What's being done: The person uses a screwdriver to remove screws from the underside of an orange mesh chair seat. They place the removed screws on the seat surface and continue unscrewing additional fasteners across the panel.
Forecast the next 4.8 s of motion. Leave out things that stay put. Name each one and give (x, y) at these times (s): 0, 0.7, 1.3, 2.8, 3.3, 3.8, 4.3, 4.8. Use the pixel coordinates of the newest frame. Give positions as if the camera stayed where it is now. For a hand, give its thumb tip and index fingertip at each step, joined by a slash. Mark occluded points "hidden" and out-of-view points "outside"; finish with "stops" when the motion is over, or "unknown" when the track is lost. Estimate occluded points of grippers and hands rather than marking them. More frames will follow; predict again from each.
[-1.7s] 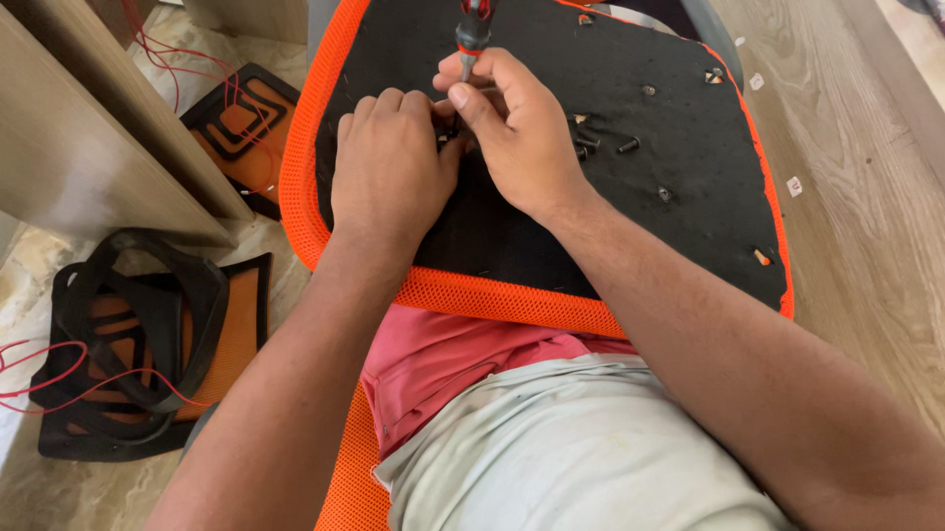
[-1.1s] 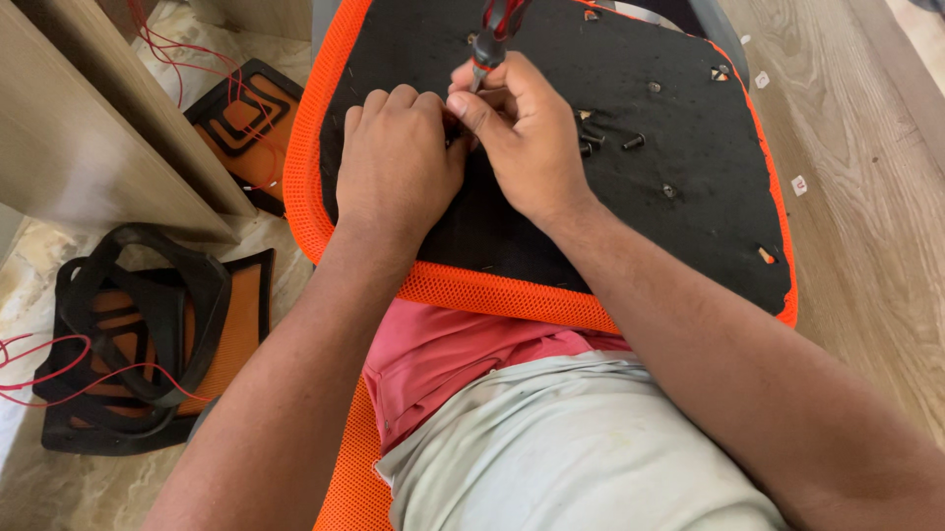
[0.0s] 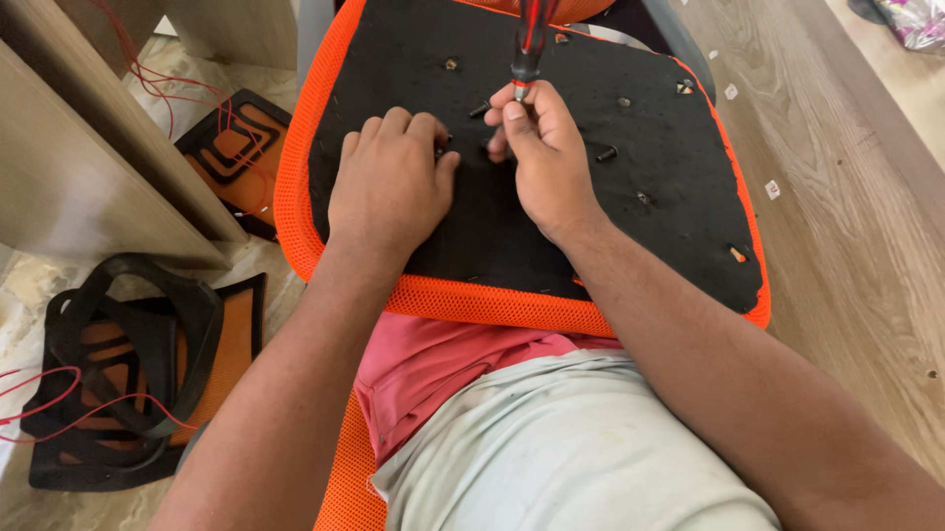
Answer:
red and black screwdriver: (526, 66) (518, 69) (512, 69) (505, 74) stops
left hand: (449, 159)/(436, 140) (443, 157)/(443, 146) (435, 155)/(445, 145) (438, 155)/(445, 143) (445, 161)/(441, 146) (453, 156)/(439, 146) (443, 173)/(459, 138) (449, 168)/(456, 139)
right hand: (510, 103)/(493, 108) (521, 108)/(507, 118) (515, 111)/(500, 121) (514, 115)/(498, 125) stops

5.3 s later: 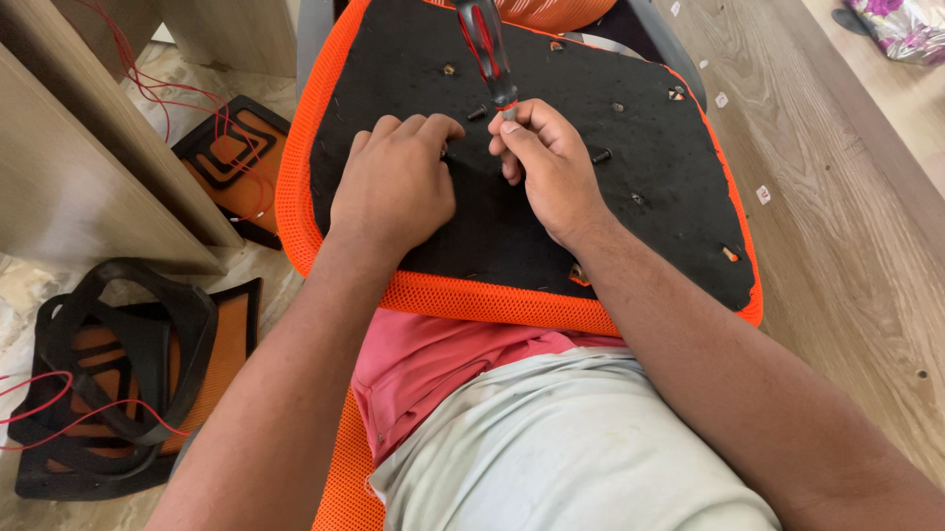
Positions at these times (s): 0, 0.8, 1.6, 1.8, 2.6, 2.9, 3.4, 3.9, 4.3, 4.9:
left hand: (439, 164)/(452, 137) (438, 167)/(459, 148) (446, 173)/(456, 160) (443, 161)/(444, 145) (438, 163)/(447, 137) (449, 162)/(455, 133) (454, 166)/(450, 144) (464, 181)/(463, 160) (461, 176)/(462, 149) (459, 176)/(455, 156)

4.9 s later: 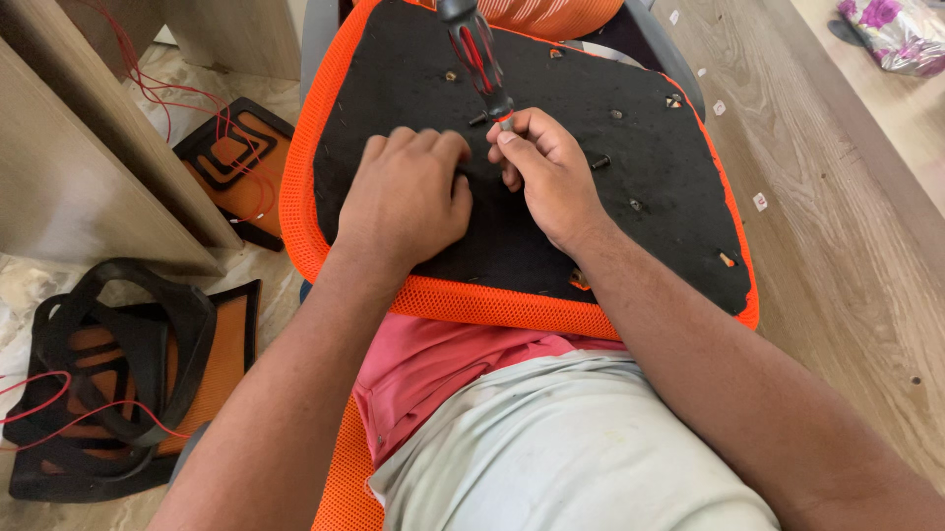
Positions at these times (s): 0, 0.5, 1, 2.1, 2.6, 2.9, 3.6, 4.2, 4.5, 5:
red and black screwdriver: (492, 89) (492, 88) (487, 83) (489, 86) (493, 88) (492, 87) (491, 88) (512, 79) (558, 73) (569, 75)
right hand: (507, 137)/(493, 142) (506, 133)/(495, 139) (505, 136)/(492, 140) (506, 134)/(492, 140) (508, 135)/(494, 140) (507, 135)/(493, 140) (506, 136)/(492, 141) (517, 126)/(505, 131) (538, 107)/(524, 112) (541, 109)/(530, 118)

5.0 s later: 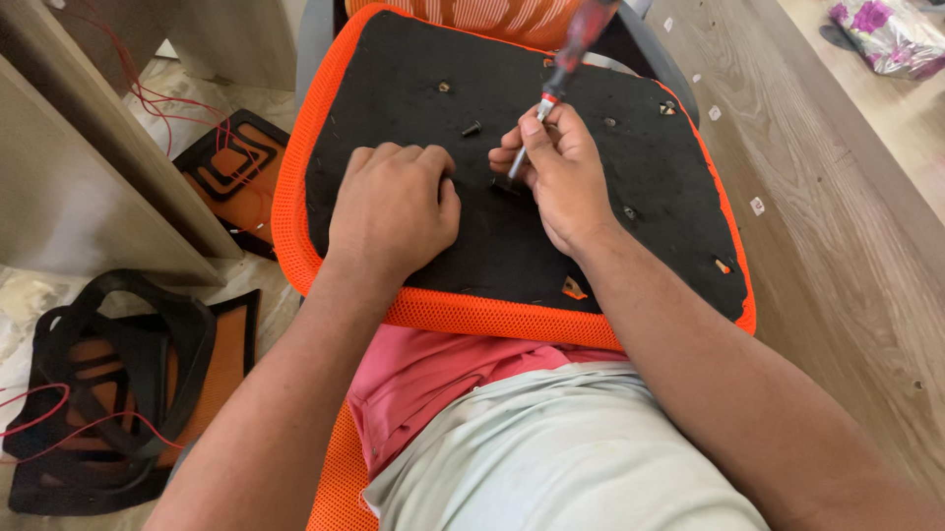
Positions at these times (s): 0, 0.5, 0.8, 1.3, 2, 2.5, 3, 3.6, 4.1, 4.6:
red and black screwdriver: (557, 83) (528, 88) (526, 85) (525, 85) (519, 89) (463, 175) (463, 167) (459, 166) stops
black screw: (594, 167) (594, 167) (594, 167) (594, 167) (594, 167) (594, 167) (581, 165) (567, 163) (567, 167) (587, 163)
left hand: (446, 184)/(440, 179) (464, 196)/(455, 193) (455, 188)/(445, 189) (452, 183)/(442, 171) (464, 193)/(468, 161) (446, 180)/(434, 125) (450, 184)/(418, 164) (456, 189)/(429, 174) (452, 188)/(425, 169) (449, 185)/(425, 166)
right hand: (531, 117)/(520, 126) (511, 131)/(510, 132) (513, 129)/(508, 132) (513, 128)/(506, 129) (513, 130)/(508, 129) (495, 157)/(489, 148) (557, 180)/(545, 161) (561, 174)/(550, 160) (574, 157)/(576, 143) (579, 178)/(576, 158)

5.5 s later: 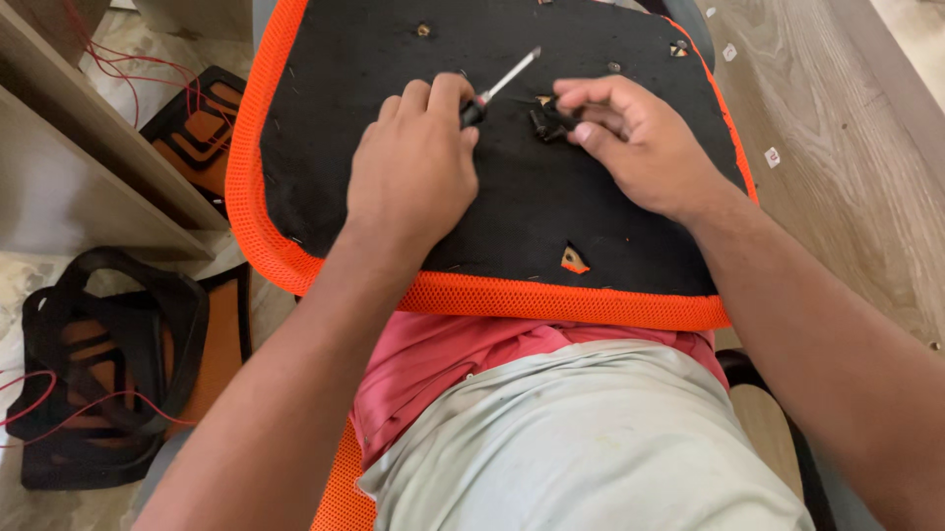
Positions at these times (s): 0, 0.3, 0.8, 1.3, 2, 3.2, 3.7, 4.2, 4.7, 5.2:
red and black screwdriver: (478, 105) (499, 93) (514, 116) (519, 135) stops
black screw: (570, 118) (606, 126) (632, 118) (649, 156) (589, 131) stops
left hand: (474, 138)/(461, 102) (493, 123)/(479, 86) (507, 146)/(500, 114) (508, 162)/(504, 129) stops
right hand: (580, 132)/(568, 106) (621, 100)/(619, 62) (633, 127)/(633, 114) (655, 161)/(653, 145) (616, 173)/(628, 160) (643, 150)/(634, 131) (663, 114)/(647, 123) (628, 147)/(621, 155) (639, 127)/(636, 129) (640, 147)/(629, 151)

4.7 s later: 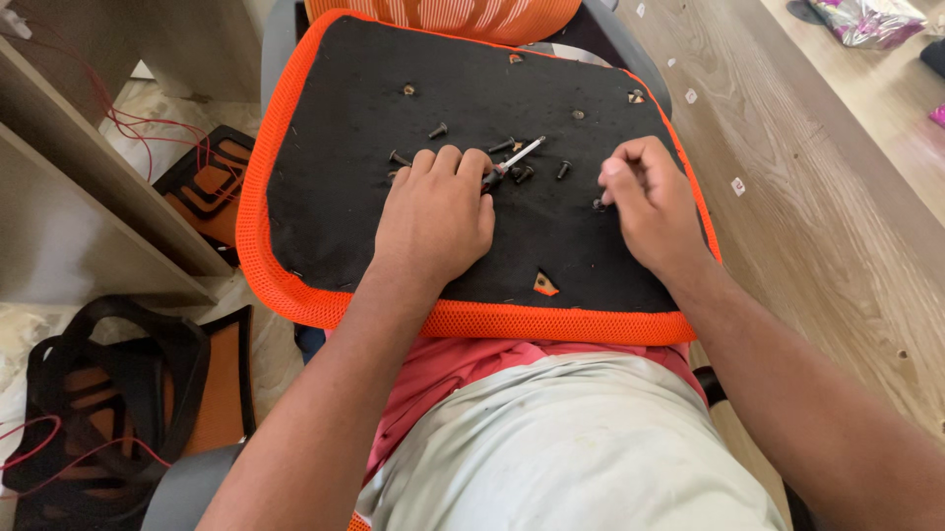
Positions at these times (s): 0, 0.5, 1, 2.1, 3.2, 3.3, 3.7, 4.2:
right hand: (610, 163)/(608, 164) (611, 181)/(603, 184) (614, 171)/(605, 188) (599, 197)/(595, 218) (619, 115)/(609, 162) (609, 116)/(601, 163) (589, 202)/(602, 183) (599, 202)/(604, 188)

